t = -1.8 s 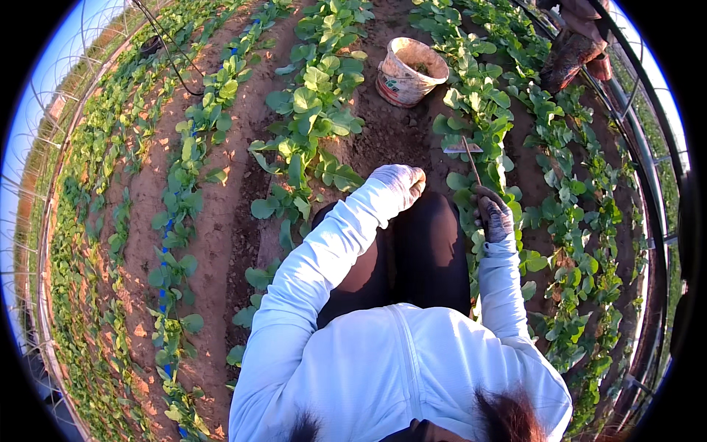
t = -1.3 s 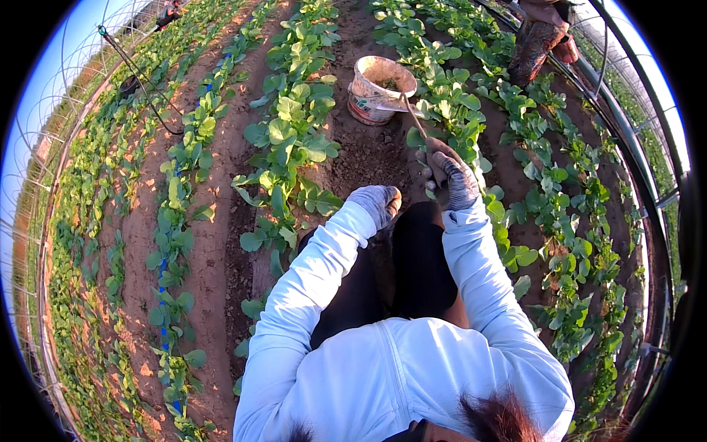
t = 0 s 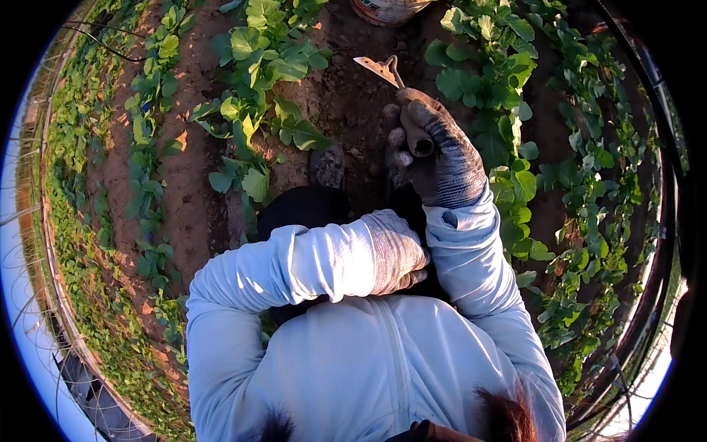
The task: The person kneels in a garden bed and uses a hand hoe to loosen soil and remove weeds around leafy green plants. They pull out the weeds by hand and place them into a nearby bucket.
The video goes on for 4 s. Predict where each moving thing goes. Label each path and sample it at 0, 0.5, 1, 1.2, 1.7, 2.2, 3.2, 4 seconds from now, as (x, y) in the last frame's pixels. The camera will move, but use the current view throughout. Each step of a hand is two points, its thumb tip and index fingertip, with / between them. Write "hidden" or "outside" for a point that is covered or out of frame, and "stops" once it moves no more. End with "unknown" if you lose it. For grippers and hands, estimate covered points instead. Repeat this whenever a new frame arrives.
hand hoe with wooden handle: (402, 91) outside outside outside outside outside outside outside
white plastic bucket: (389, 9) (389, 9) (389, 9) (389, 9) (389, 9) (389, 9) (389, 9) outside
left hand: (418, 272)/(403, 263) (383, 110)/(393, 112) (375, 37)/(376, 33) (362, 58)/(366, 53) (372, 86)/(359, 85) (423, 67)/(424, 59) outside outside
right hand: (425, 106)/(407, 94) (372, 37)/(360, 46) outside outside outside outside outside outside

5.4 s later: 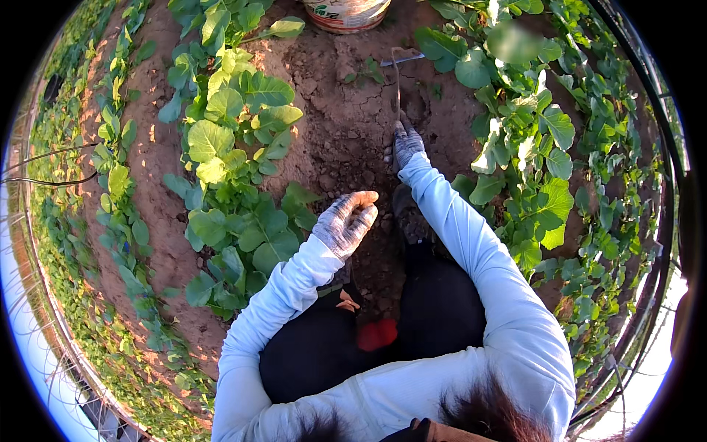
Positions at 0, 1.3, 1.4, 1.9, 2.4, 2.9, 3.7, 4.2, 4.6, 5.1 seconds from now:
hand hoe with wooden handle: (398, 105) (392, 127) (405, 127) (393, 149) (393, 149) (393, 149) (356, 144) (341, 159) (395, 137) (447, 130)
left hand: (370, 213)/(374, 197) (375, 213)/(382, 200) (375, 213)/(382, 200) (373, 208)/(378, 195) (376, 202)/(381, 192) (373, 203)/(379, 190) (360, 197)/(346, 178) (351, 180)/(356, 175) (365, 187)/(362, 168) (365, 197)/(373, 189)
right hand: (397, 124)/(395, 118) (395, 149)/(389, 156) (402, 149)/(396, 154) (373, 91)/(376, 78) (385, 87)/(384, 77) (363, 48)/(360, 42) (350, 143)/(349, 146) (369, 144)/(369, 159) (398, 178)/(398, 172) (441, 160)/(448, 155)

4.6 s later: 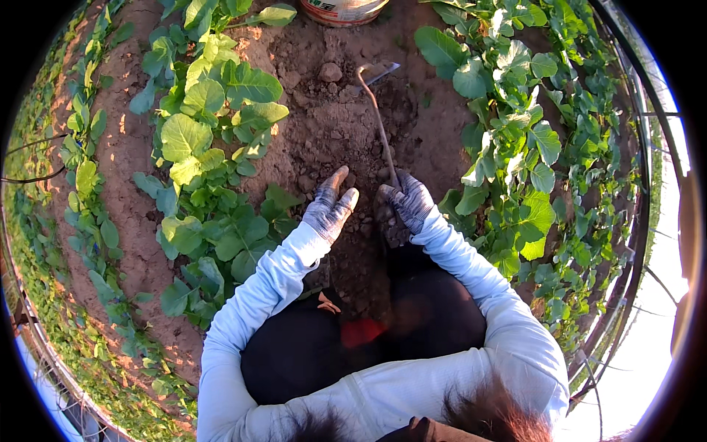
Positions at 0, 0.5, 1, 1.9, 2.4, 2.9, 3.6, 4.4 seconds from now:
hand hoe with wooden handle: (386, 144) (434, 136) (435, 142) (428, 126) (433, 140) (419, 91) (380, 121) (323, 168)
left hand: (350, 192)/(346, 172) (349, 203)/(357, 195) (351, 201)/(359, 194) (357, 203)/(365, 195) (354, 202)/(362, 193) (355, 201)/(363, 193) (356, 201)/(364, 193) (336, 181)/(338, 177)
right hand: (385, 185)/(384, 178) (426, 166)/(432, 160) (426, 180)/(431, 175) (424, 156)/(431, 150) (428, 172)/(434, 166) (410, 111)/(411, 117) (413, 100)/(413, 107) (351, 189)/(368, 203)

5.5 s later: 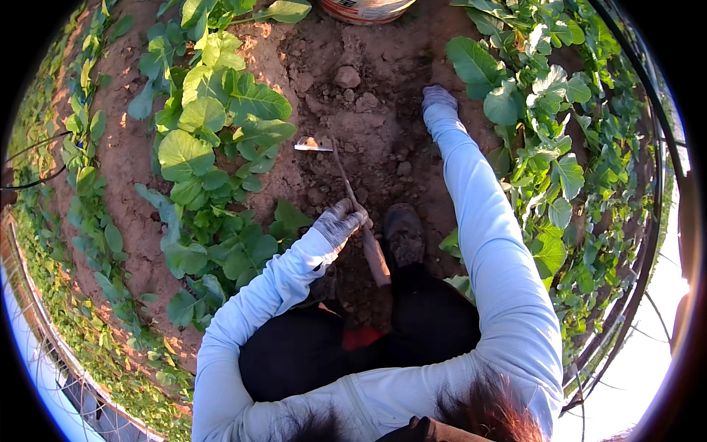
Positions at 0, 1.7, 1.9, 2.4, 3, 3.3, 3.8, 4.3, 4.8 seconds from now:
hand hoe with wooden handle: (350, 193) (351, 191) (352, 190) (354, 193) (357, 191) (357, 192) (360, 190) (365, 194) (404, 223)
left hand: (361, 213)/(365, 213) (365, 218)/(364, 218) (366, 216)/(365, 217) (367, 224)/(365, 222) (370, 222)/(368, 221) (370, 223)/(369, 220) (373, 217)/(373, 217) (375, 220)/(380, 217) (369, 273)/(372, 251)
right hand: (425, 96)/(431, 89) (431, 87)/(439, 81) (427, 72)/(441, 70) (429, 60)/(428, 61) stops

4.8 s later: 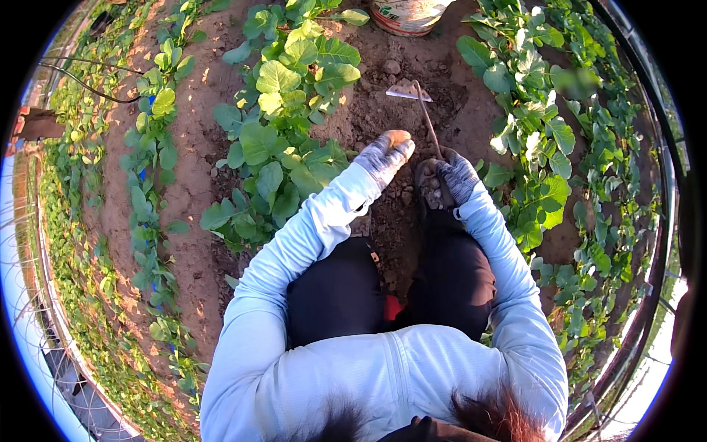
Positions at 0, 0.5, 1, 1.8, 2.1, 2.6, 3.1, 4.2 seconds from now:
hand hoe with wooden handle: (432, 133) (461, 141) (429, 148) (417, 182) (441, 100) (415, 191) (420, 72) (400, 119)
left hand: (409, 147)/(410, 139) (283, 320)/(294, 238) (308, 226)/(319, 195) (340, 216)/(341, 181) (340, 209)/(346, 177) (352, 220)/(356, 185) (347, 216)/(352, 182) (369, 216)/(374, 179)
right hand: (433, 161)/(431, 150) (461, 181)/(463, 163) (430, 178)/(432, 168) (419, 210)/(422, 206) (434, 116)/(437, 118) (423, 220)/(421, 218) (419, 111)/(422, 99) (402, 145)/(402, 145)

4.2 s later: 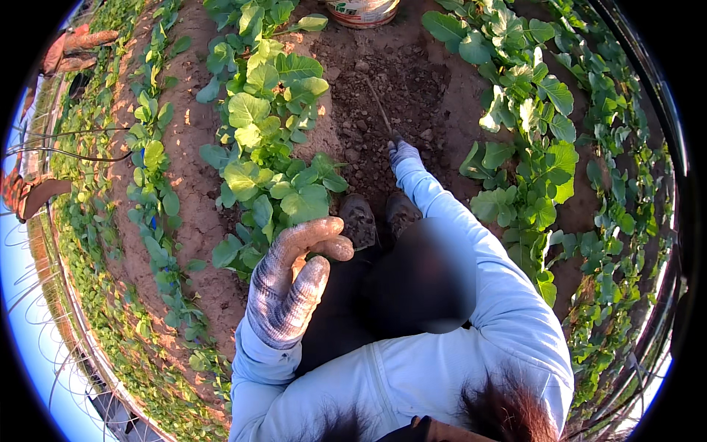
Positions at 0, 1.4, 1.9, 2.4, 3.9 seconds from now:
hand hoe with wooden handle: (383, 114) (386, 183) (399, 179) (406, 151) (409, 67)
left hand: (327, 265)/(331, 220) (316, 268)/(320, 226) (322, 237)/(331, 209) (352, 231)/(355, 207) (333, 259)/(340, 227)
right hand: (392, 141)/(392, 140) (416, 216)/(417, 207) (416, 198)/(414, 188) (427, 168)/(424, 163) (409, 92)/(413, 82)

